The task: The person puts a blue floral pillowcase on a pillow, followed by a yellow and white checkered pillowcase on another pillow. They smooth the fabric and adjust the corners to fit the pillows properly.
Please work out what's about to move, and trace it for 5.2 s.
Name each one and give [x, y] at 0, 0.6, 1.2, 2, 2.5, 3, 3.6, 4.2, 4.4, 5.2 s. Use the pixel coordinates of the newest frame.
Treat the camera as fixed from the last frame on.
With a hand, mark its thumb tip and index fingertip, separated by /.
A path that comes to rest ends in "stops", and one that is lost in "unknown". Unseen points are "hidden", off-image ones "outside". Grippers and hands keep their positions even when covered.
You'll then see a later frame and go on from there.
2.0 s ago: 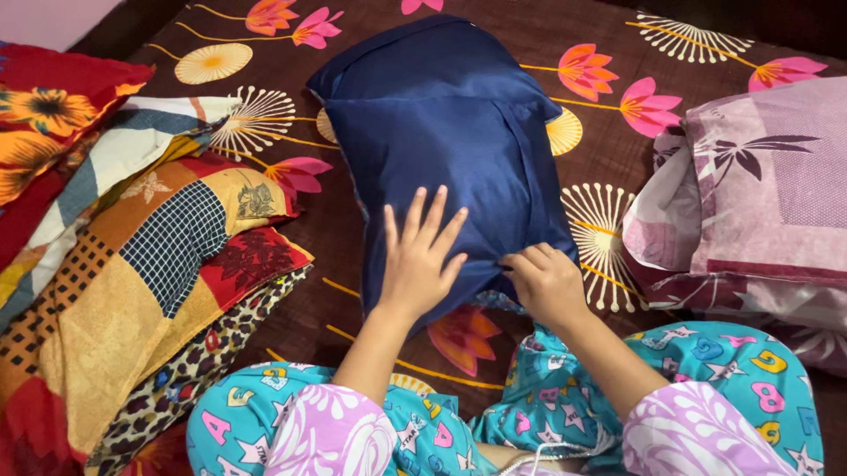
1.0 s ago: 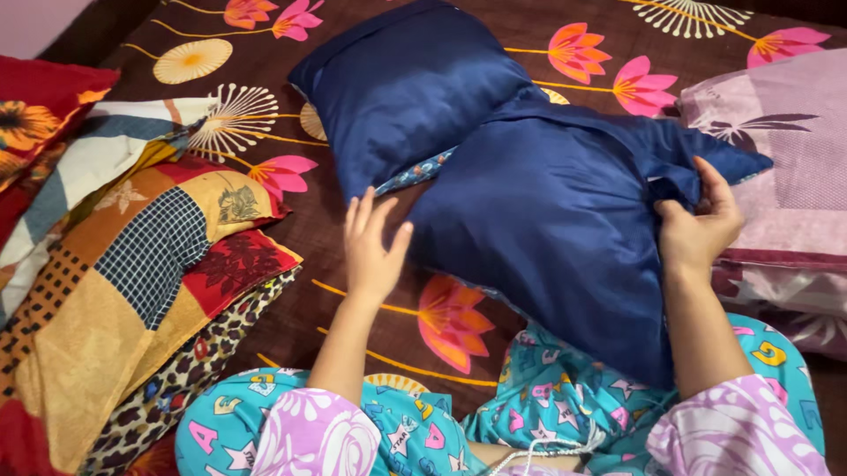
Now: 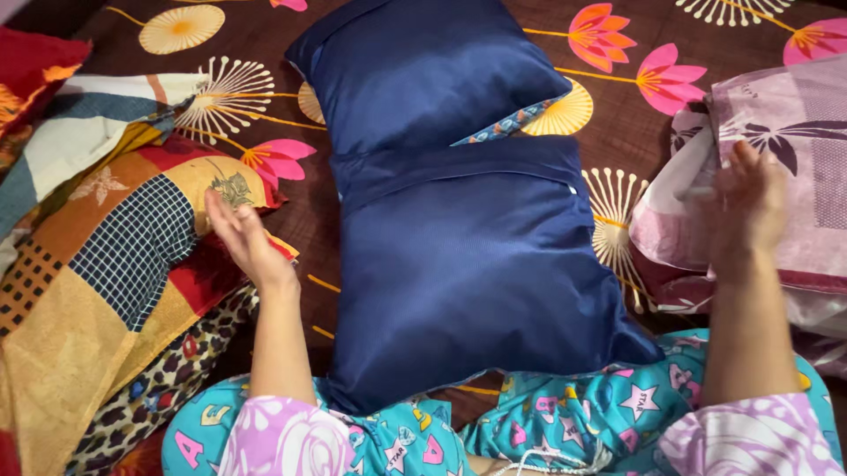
blue floral cushion with navy satin back: [470, 271] [474, 262] [671, 163] [514, 222] [471, 233] [454, 244] [454, 244] [467, 253] [470, 281] [421, 228]
left hand: [243, 210]/[208, 195] [398, 225]/[359, 198] [347, 210]/[309, 169] [342, 214]/[299, 209] [365, 217]/[352, 208] [188, 210]/[191, 190] [287, 218]/[288, 185] [391, 210]/[362, 172] [340, 197]/[318, 169] [213, 198]/[204, 180]
right hand: [771, 154]/[736, 142] [542, 201]/[557, 195] [814, 135]/[826, 125] [598, 187]/[645, 123] [594, 253]/[605, 265] [744, 163]/[725, 144] [629, 187]/[613, 163] [544, 213]/[541, 211] [564, 215]/[558, 207] [610, 354]/[557, 345]

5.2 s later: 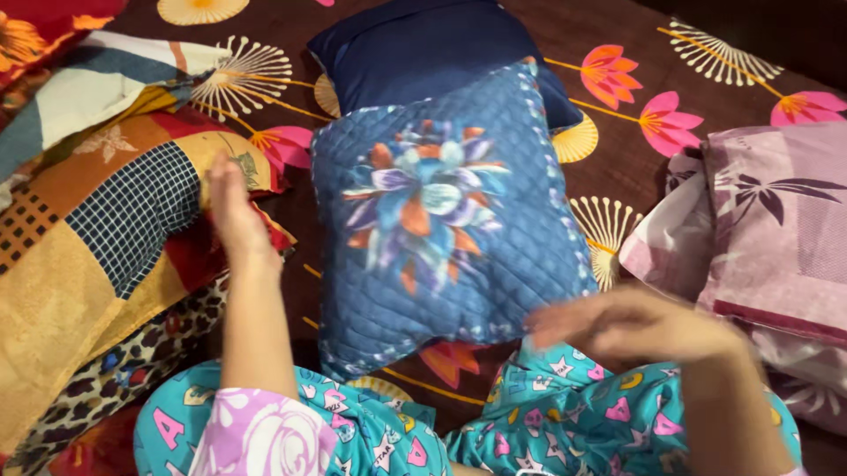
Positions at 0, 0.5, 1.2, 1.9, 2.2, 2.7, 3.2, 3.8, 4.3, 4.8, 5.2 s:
blue floral cushion with navy satin back: [437, 218] [437, 229] [456, 221] [471, 226] [477, 234] [475, 221] [468, 213] [476, 214] [477, 219] [475, 191] [482, 189]
left hand: [232, 166]/[222, 149] [326, 182]/[312, 161] [429, 202]/[395, 168] [347, 193]/[343, 188] [358, 193]/[326, 164] [483, 245]/[480, 193] [473, 224]/[466, 178] [481, 229]/[479, 178] [456, 322]/[466, 236] [447, 298]/[460, 221] [455, 286]/[454, 211]
right hand: [603, 352]/[552, 341] [582, 196]/[575, 165] [539, 199]/[532, 157] [594, 204]/[597, 203] [579, 223]/[618, 179] [469, 266]/[484, 191] [458, 245]/[471, 186] [464, 245]/[478, 175] [491, 315]/[520, 209] [472, 278]/[512, 185] [505, 228]/[586, 188]

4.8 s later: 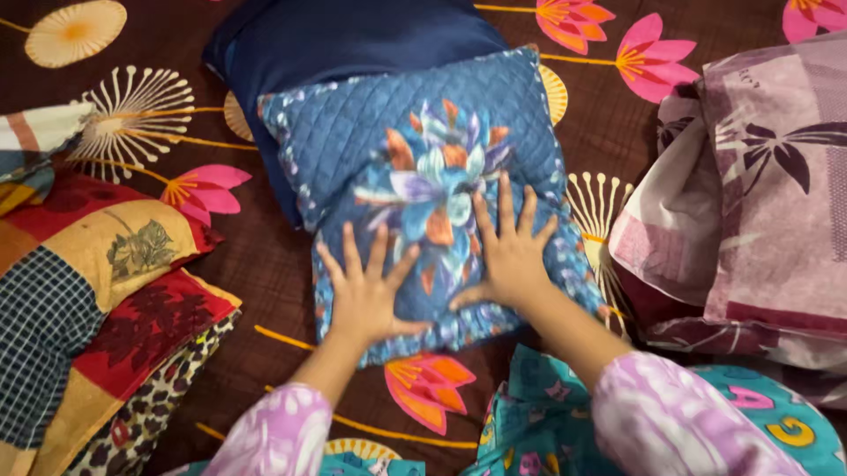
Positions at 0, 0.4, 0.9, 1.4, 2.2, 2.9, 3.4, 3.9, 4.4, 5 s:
blue floral cushion with navy satin back: [434, 205] [437, 209] [510, 135] [417, 316] [418, 213] [404, 247] [399, 238] [398, 244] [431, 277] [422, 280]
left hand: [428, 333]/[421, 249] [431, 326]/[408, 245] [341, 424]/[252, 313] [140, 361]/[140, 324] [433, 303]/[372, 197] [357, 276]/[253, 262] [350, 288]/[290, 293] [311, 280]/[262, 282] [404, 394]/[413, 377] [325, 326]/[260, 309]
right hand: [452, 305]/[477, 189] [478, 245]/[568, 180] [595, 213]/[637, 163] [486, 398]/[463, 318] [443, 316]/[456, 202] [429, 340]/[452, 249] [432, 456]/[465, 398] [586, 208]/[607, 202] [777, 200]/[815, 183] [520, 233]/[541, 210]

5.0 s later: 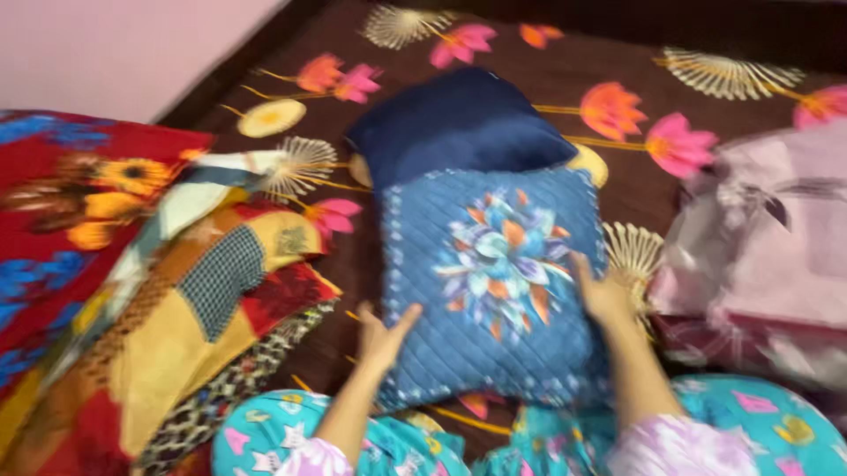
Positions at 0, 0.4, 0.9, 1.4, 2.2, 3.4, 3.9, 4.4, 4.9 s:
blue floral cushion with navy satin back: [492, 284] [504, 277] [415, 216] outside outside hidden hidden hidden hidden
pink leaf-print pillow: [774, 238] [774, 238] [774, 238] [774, 238] hidden outside [814, 270] stops
left hand: [417, 310]/[370, 299] [433, 304]/[401, 288] [317, 252]/[294, 236] outside outside [769, 329]/outside outside outside outside
right hand: [570, 248]/[591, 240] [570, 262]/[590, 239] [556, 256]/[560, 214] [463, 229]/[465, 169] [203, 114]/outside outside outside outside unknown

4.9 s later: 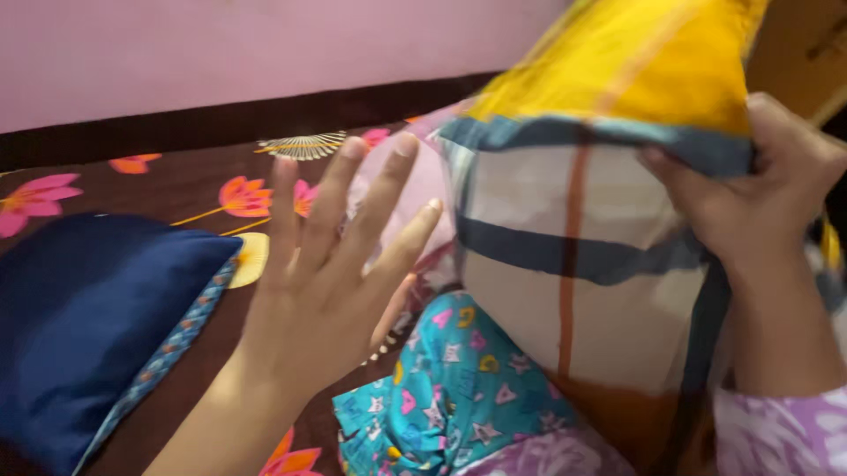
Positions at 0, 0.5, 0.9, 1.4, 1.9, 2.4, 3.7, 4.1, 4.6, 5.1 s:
yellow and white checkered pillow: [602, 225] [146, 394] [139, 378] [157, 348] [181, 312] [166, 320] [160, 347] [171, 359] [202, 445] [251, 417]
left hand: [412, 276]/[431, 204] [114, 447]/[88, 382] outside/[94, 461] [158, 300]/[134, 274] [117, 189]/[117, 187] [135, 210]/[119, 209] [171, 212]/[230, 243] [248, 254]/[273, 270] [356, 368]/[342, 336] outside/[195, 448]
right hand: [648, 143]/[679, 116] [144, 402]/[90, 393] [303, 349]/[287, 312] [280, 293]/[281, 255] [285, 282]/[295, 243] [290, 294]/[308, 253] [266, 291]/[276, 308] [299, 226]/[308, 224] [340, 282]/[347, 270] [356, 210]/[373, 214]

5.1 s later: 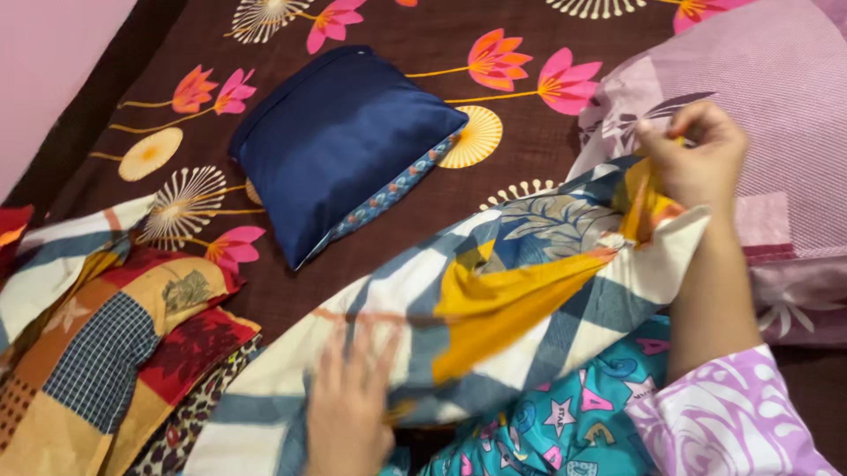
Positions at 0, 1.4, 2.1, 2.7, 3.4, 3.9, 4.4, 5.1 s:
yellow and white checkered pillow: [443, 331] [412, 263] [382, 264] [408, 229] [432, 231] [436, 229] [423, 238] [435, 246]
left hand: [370, 409]/[392, 338] [319, 303]/[309, 276] [227, 297]/[234, 288] [302, 267]/[237, 221] [324, 251]/[284, 229] [480, 239]/[436, 170] [483, 247]/[444, 187] [407, 278]/[394, 244]
right hand: [647, 125]/[674, 137] [481, 255]/[470, 173] [474, 222]/[458, 198] [467, 238]/[462, 169] [480, 242]/[471, 161] [485, 243]/[471, 172] [563, 207]/[563, 141] [560, 210]/[568, 142]

